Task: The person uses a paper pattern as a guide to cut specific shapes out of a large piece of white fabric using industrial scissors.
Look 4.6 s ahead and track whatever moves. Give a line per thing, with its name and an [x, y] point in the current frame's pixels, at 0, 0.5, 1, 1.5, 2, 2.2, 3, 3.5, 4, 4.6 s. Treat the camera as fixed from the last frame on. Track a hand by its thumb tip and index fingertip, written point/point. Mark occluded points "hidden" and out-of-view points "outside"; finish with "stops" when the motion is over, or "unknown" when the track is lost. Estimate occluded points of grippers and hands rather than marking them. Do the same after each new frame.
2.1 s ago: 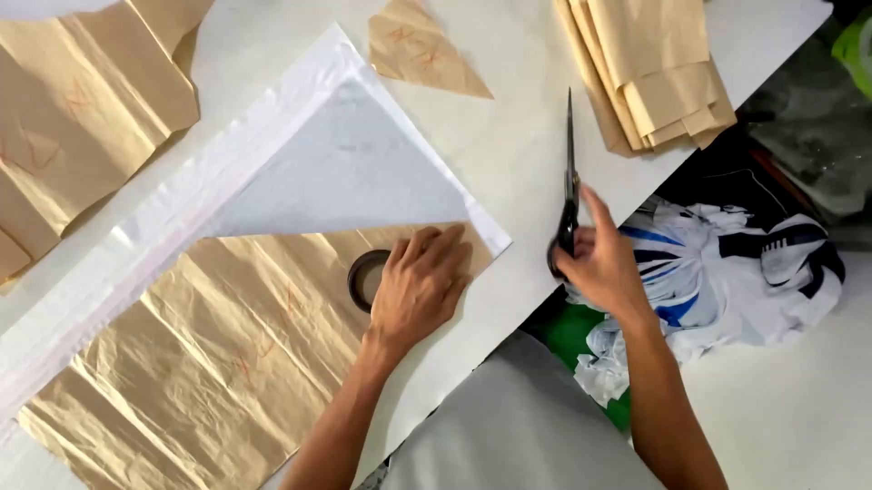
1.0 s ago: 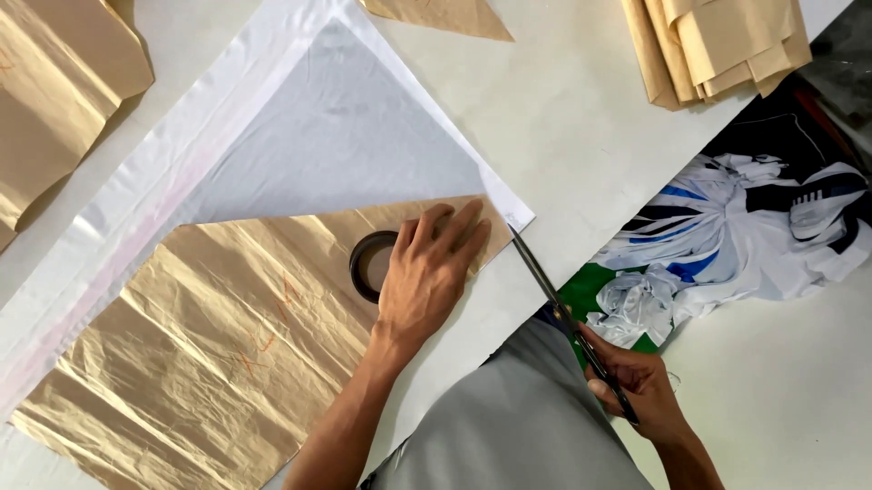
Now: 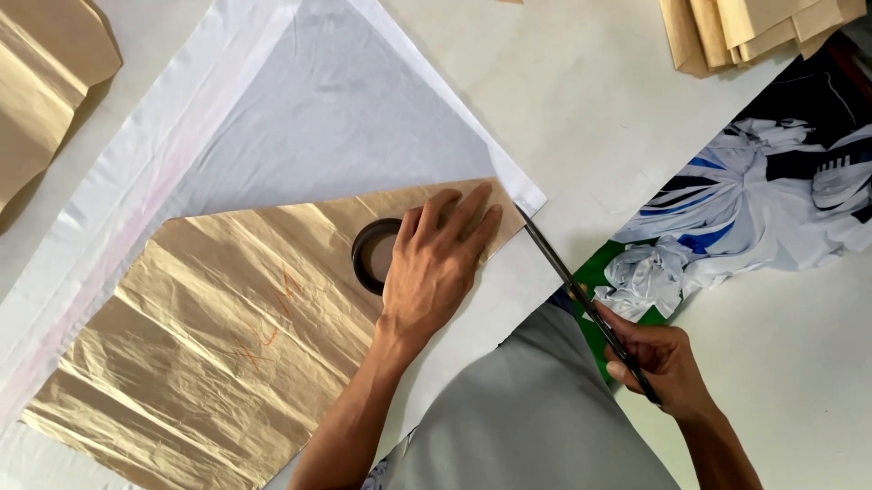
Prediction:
black tailor's scissors: [583, 299] [579, 296] [576, 290] [575, 287] [566, 282] [562, 282] [553, 272] [547, 267] [537, 254] [534, 242]
left hand: [459, 225]/[491, 213] [468, 222]/[491, 212] [460, 221]/[491, 210] [463, 221]/[489, 211] [461, 218]/[487, 210] [465, 219]/[489, 206] [473, 221]/[494, 207] [489, 230]/[498, 207] stops
right hand: [605, 367]/[599, 306] [603, 363]/[596, 304] [596, 356]/[590, 298] [593, 357]/[591, 296] [583, 354]/[581, 292] [574, 352]/[578, 291] [555, 341]/[568, 279] [548, 338]/[559, 281] [531, 325]/[547, 262] [525, 308]/[541, 250]

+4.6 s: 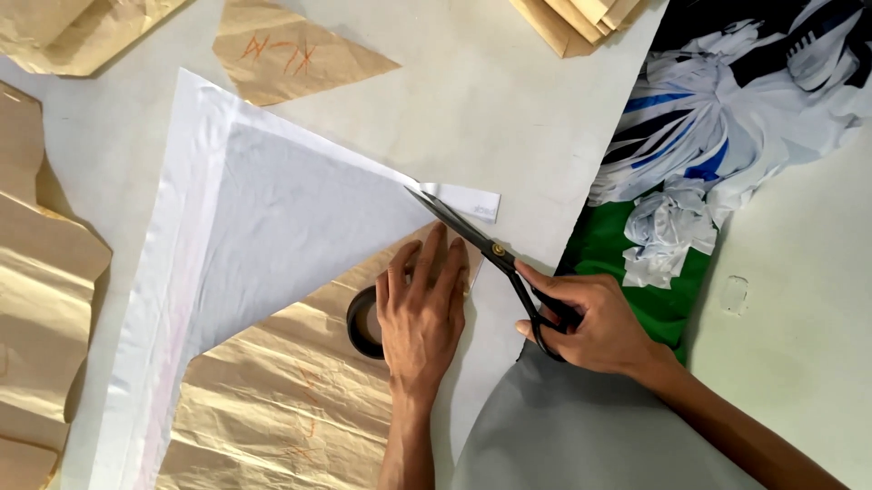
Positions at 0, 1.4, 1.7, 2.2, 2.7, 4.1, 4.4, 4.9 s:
black tailor's scissors: [503, 260] [554, 157] [539, 159] [585, 137] [561, 151] [537, 157] [526, 169] [512, 176]
left hand: [459, 269]/[459, 246] [432, 265]/[440, 239] [363, 302]/[340, 301] [459, 244]/[333, 288] [466, 238]/[334, 286] stops
right hand: [519, 323]/[511, 265] [623, 206]/[579, 146] [620, 189]/[559, 143] [673, 139]/[605, 115] [639, 138]/[574, 134] [619, 151]/[555, 137] [603, 163]/[540, 152] [590, 171]/[529, 156]

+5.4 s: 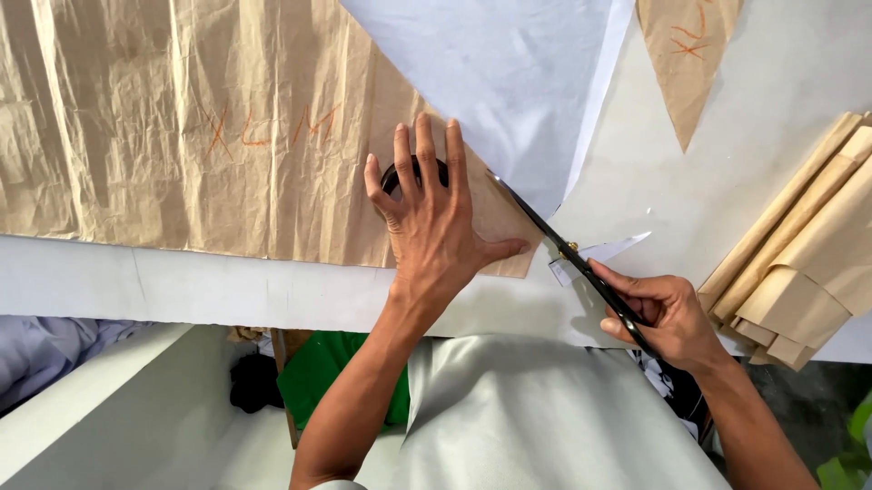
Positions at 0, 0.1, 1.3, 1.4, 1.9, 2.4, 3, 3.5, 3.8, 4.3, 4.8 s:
black tailor's scissors: [574, 257] [573, 256] [558, 238] [556, 236] [552, 233] [542, 225] [526, 206] [513, 192] [512, 189] [503, 177] [491, 162]
left hand: [528, 244]/[450, 124] [527, 244]/[449, 124] [416, 129]/[425, 142] [415, 127]/[424, 142] [412, 126]/[393, 97] [410, 124]/[377, 66] [415, 117]/[367, 40] [375, 74]/[350, 26] [387, 91]/[326, 18] [389, 91]/outside [390, 90]/outside
right hand: [600, 325]/[591, 265] [598, 323]/[589, 264] [585, 305]/[574, 245] [582, 302]/[570, 242] [580, 305]/[573, 241] [567, 293]/[562, 233] [549, 275]/[546, 214] [536, 263]/[532, 200] [535, 260]/[530, 197] [528, 248]/[521, 186] [515, 235]/[507, 169]

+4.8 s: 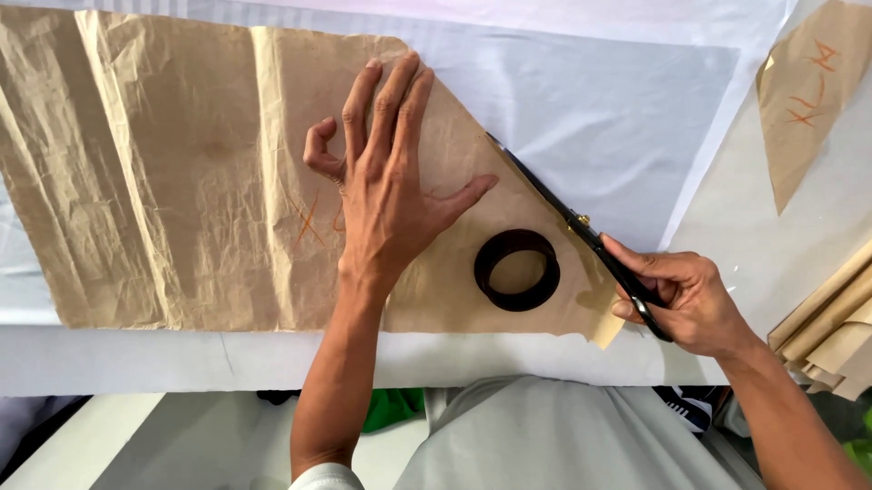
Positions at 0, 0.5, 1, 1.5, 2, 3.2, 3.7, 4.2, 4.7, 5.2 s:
black tailor's scissors: [583, 229] [572, 220] [558, 209] [551, 204] [544, 193] [521, 174] [510, 168] [495, 157] [481, 141] [469, 128]
left hand: [493, 173]/[431, 76] [406, 121]/[429, 87] [417, 115]/[400, 72] [414, 108]/[402, 66] [412, 107]/[400, 64] [402, 101]/[393, 46] [404, 98]/[397, 51] stops
right hand: [612, 306]/[604, 240] [603, 300]/[596, 229] [588, 288]/[581, 218] [578, 281]/[572, 210] [573, 273]/[567, 202] [546, 256]/[543, 183] [531, 251]/[531, 179] [512, 241]/[516, 166] [497, 230]/[504, 150] [485, 218]/[487, 137]

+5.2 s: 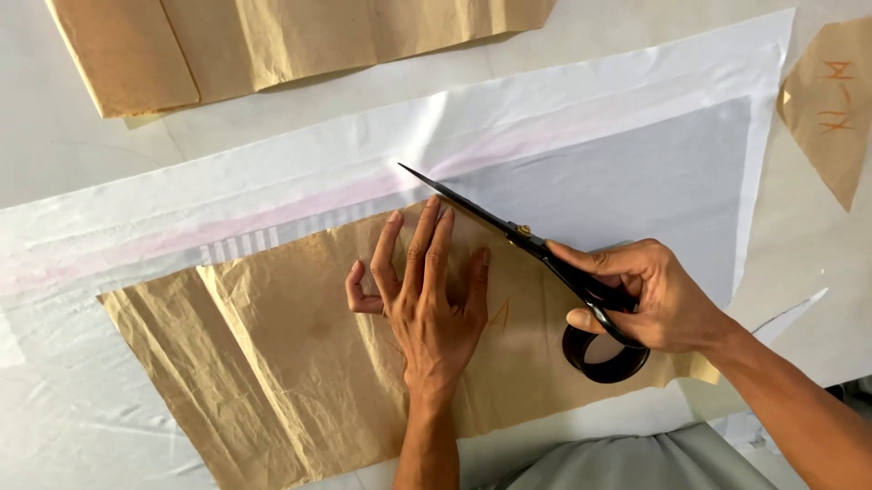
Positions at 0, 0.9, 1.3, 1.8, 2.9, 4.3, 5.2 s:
black tailor's scissors: [527, 242] [500, 227] [481, 210] [471, 213] outside [591, 232] [599, 166]
large triangular piece of white fabric: hidden hidden hidden [671, 197] [657, 161] [673, 187] [673, 187]
left hand: [473, 244]/[452, 215] [478, 250]/[455, 217] [479, 254]/[459, 218] [486, 261]/[457, 231] [686, 213]/[694, 162] outside outside
right hand: [569, 319]/[547, 247] [542, 303]/[519, 230] [523, 285]/[504, 216] [500, 275]/[483, 210] outside [670, 279]/[618, 219] [700, 197]/[629, 158]

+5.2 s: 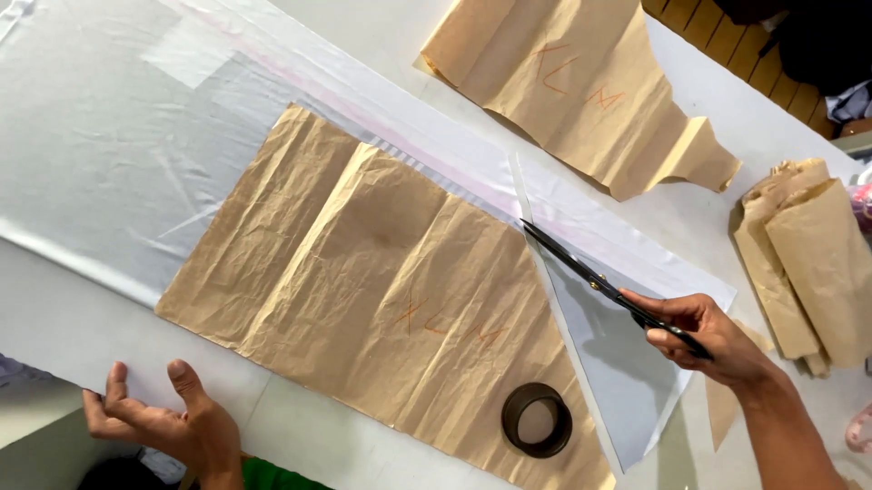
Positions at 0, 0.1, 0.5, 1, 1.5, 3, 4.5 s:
black tailor's scissors: [604, 286] [607, 277] [602, 270] [595, 265] [582, 254] [529, 215] [475, 182]
right hand: [652, 336]/[621, 295] [662, 324]/[626, 286] [653, 318]/[616, 278] [636, 318]/[612, 272] [619, 305]/[602, 262] [568, 263]/[546, 223] [514, 227]/[494, 188]

